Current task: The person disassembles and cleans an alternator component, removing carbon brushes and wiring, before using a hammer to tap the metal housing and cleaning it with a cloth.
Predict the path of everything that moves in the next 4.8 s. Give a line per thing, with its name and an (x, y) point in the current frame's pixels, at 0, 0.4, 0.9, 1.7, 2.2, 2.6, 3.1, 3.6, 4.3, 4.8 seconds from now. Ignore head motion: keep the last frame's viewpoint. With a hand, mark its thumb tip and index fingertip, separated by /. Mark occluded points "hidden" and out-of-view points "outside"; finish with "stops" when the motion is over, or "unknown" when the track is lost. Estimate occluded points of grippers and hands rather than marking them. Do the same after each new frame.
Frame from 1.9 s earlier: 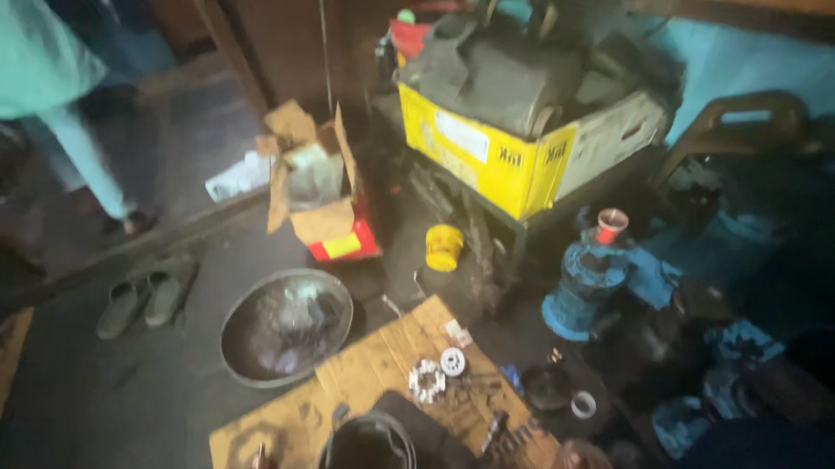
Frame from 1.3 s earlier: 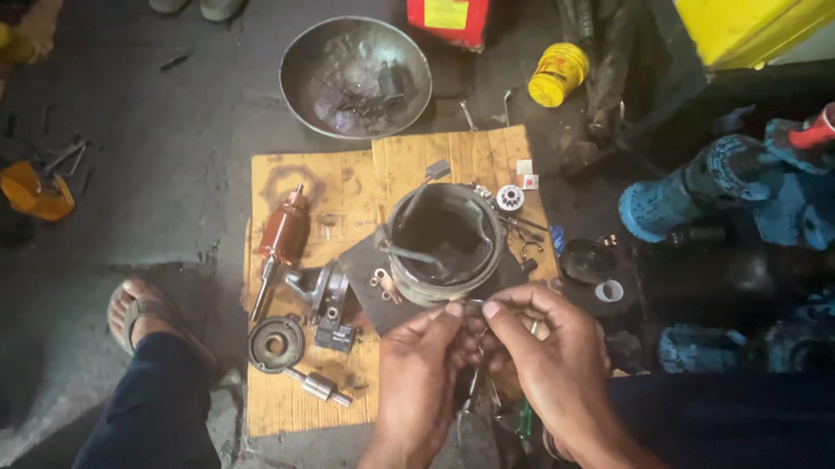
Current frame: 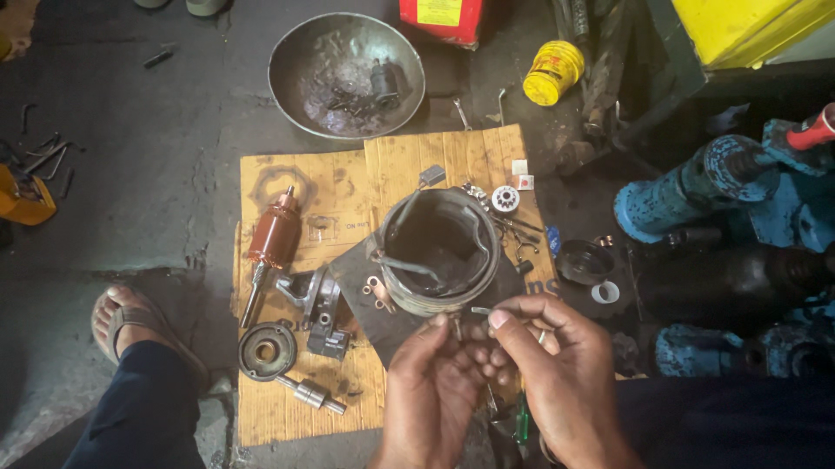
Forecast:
left hand: (438, 319)/(469, 325) (444, 322)/(412, 306) (450, 320)/(420, 300) (445, 320)/(423, 298) (445, 318)/(422, 298) (444, 319)/(420, 299) (436, 318)/(455, 321) stops

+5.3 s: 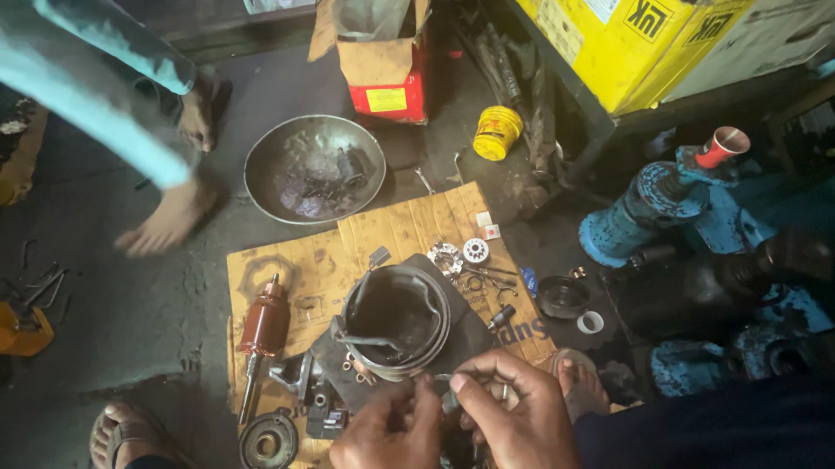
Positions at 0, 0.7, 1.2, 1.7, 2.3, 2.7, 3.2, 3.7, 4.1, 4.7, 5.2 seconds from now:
small grey abrasive strip: (444, 378) (444, 379) (445, 375) (445, 378) (435, 368) (431, 368) (430, 368) (430, 371) (431, 368) (437, 367) (442, 357)
left hand: (424, 378)/(406, 381) (409, 382)/(436, 381) (415, 375)/(426, 386) (411, 385)/(435, 379) (414, 382)/(433, 380) (413, 381)/(433, 379) (408, 380)/(430, 378) (406, 380)/(426, 381) (407, 378)/(427, 380) (402, 381)/(420, 385) (408, 379)/(420, 386)
right hand: (457, 382)/(457, 384) (458, 384)/(458, 381) (458, 380)/(458, 382) (458, 383)/(456, 382) (450, 376)/(451, 369) (447, 377)/(444, 371) (446, 378)/(441, 372) (446, 381)/(442, 374) (447, 379)/(445, 372) (451, 377)/(450, 375) (454, 373)/(454, 358)

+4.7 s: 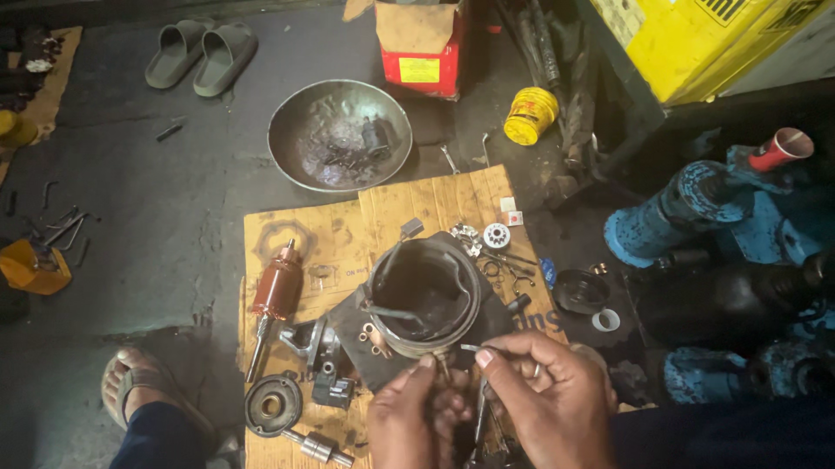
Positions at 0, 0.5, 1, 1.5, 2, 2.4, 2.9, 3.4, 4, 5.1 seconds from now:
small grey abrasive strip: (471, 348) (476, 338) (471, 346) (473, 345) (475, 348) (479, 348) (475, 353) (450, 353) (489, 336) (452, 348)
left hand: (429, 358)/(448, 364) (435, 357)/(447, 365) (433, 359)/(445, 363) (433, 358)/(445, 363) (430, 361)/(459, 365) (437, 363)/(464, 360) (443, 367)/(460, 367) (434, 363)/(458, 361) (440, 362)/(481, 353) (437, 359)/(446, 360)
right hand: (485, 359)/(484, 357) (488, 355)/(489, 340) (489, 340)/(482, 343) (490, 341)/(485, 343) (496, 343)/(489, 346) (502, 344)/(495, 348) (496, 349)/(492, 350) (468, 362)/(467, 353) (504, 331)/(504, 331) (468, 355)/(474, 344)

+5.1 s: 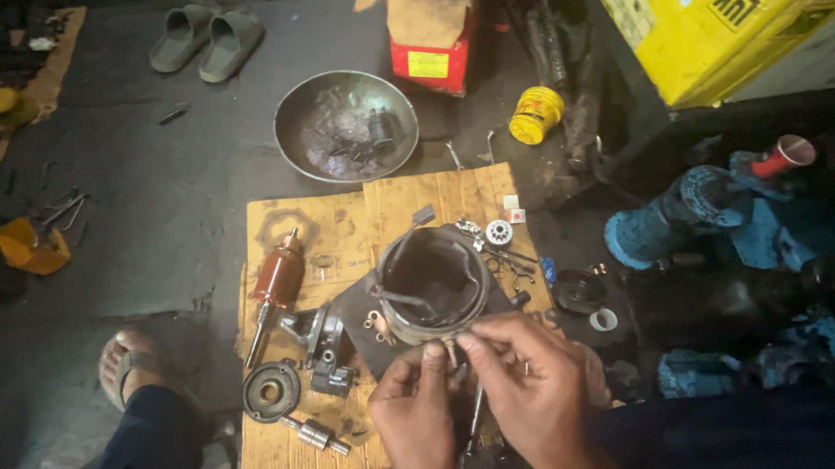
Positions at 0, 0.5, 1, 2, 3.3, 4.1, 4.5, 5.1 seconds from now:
small grey abrasive strip: (451, 336) hidden hidden (469, 349) (465, 345) (468, 347) (471, 342) (467, 350)
left hand: (435, 348)/(444, 349) (333, 394)/(335, 385) (373, 365)/(363, 356) (460, 357)/(465, 356) (454, 356)/(450, 346) (445, 357)/(440, 349) (447, 352)/(447, 343) (439, 355)/(442, 346)
right hand: (468, 341)/(475, 330) (365, 358)/(369, 347) (416, 325)/(419, 314) (484, 352)/(485, 338) (485, 349)/(480, 340) (481, 352)/(475, 341) (488, 346)/(484, 341) (479, 344)/(484, 336)

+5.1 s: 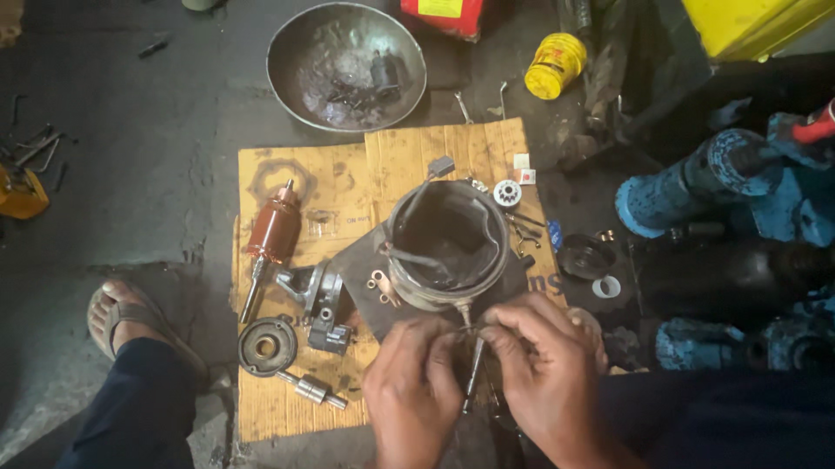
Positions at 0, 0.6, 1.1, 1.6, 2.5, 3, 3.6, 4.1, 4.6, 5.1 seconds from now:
left hand: (439, 331)/(443, 322) (452, 330)/(452, 319) (456, 328)/(454, 319) (453, 330)/(454, 322) (444, 331)/(438, 326) (450, 328)/(444, 321) (447, 334)/(442, 328) (445, 336)/(442, 331) (444, 349)/(444, 328) (442, 355)/(439, 333)
right hand: (485, 322)/(491, 313) (493, 321)/(494, 310) (495, 322)/(497, 309) (488, 323)/(493, 316) (482, 324)/(486, 312) (479, 335)/(471, 323) (481, 335)/(472, 324) (478, 339)/(473, 329) (482, 335)/(480, 318) (482, 330)/(483, 316)

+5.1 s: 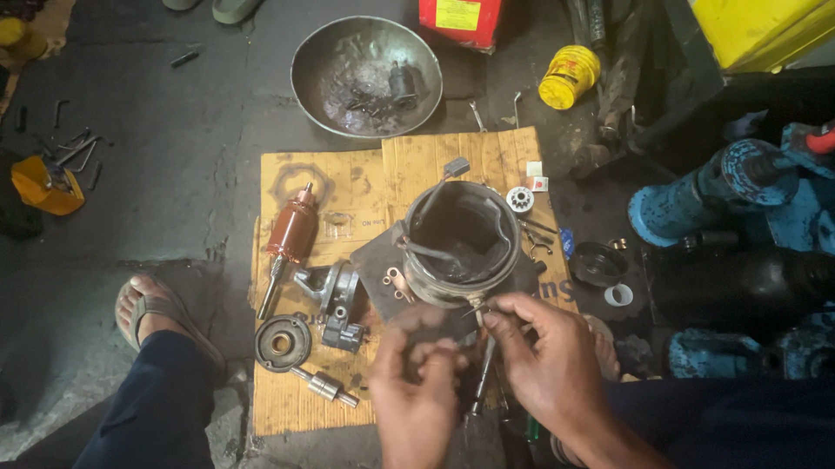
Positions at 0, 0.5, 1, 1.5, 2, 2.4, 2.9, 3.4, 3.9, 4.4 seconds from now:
small grey abrasive strip: (475, 309) (485, 323) (476, 311) (479, 310) (481, 319) (484, 313) (483, 315) (477, 311) (475, 313) (477, 320)
left hand: (449, 342)/(446, 320) (458, 332)/(456, 321) (452, 323)/(451, 312) (456, 317)/(456, 307) (462, 333)/(459, 322) (477, 330)/(473, 315) (483, 329)/(481, 316) (476, 323)/(476, 308) (468, 329)/(462, 310) (456, 337)/(453, 322)
right hand: (488, 319)/(489, 307) (504, 328)/(504, 316) (498, 318)/(500, 304) (499, 313)/(499, 299) (501, 327)/(504, 312) (502, 325)/(499, 307) (499, 315)/(497, 300) (521, 315)/(506, 297) (491, 327)/(485, 316) (497, 325)/(490, 316)

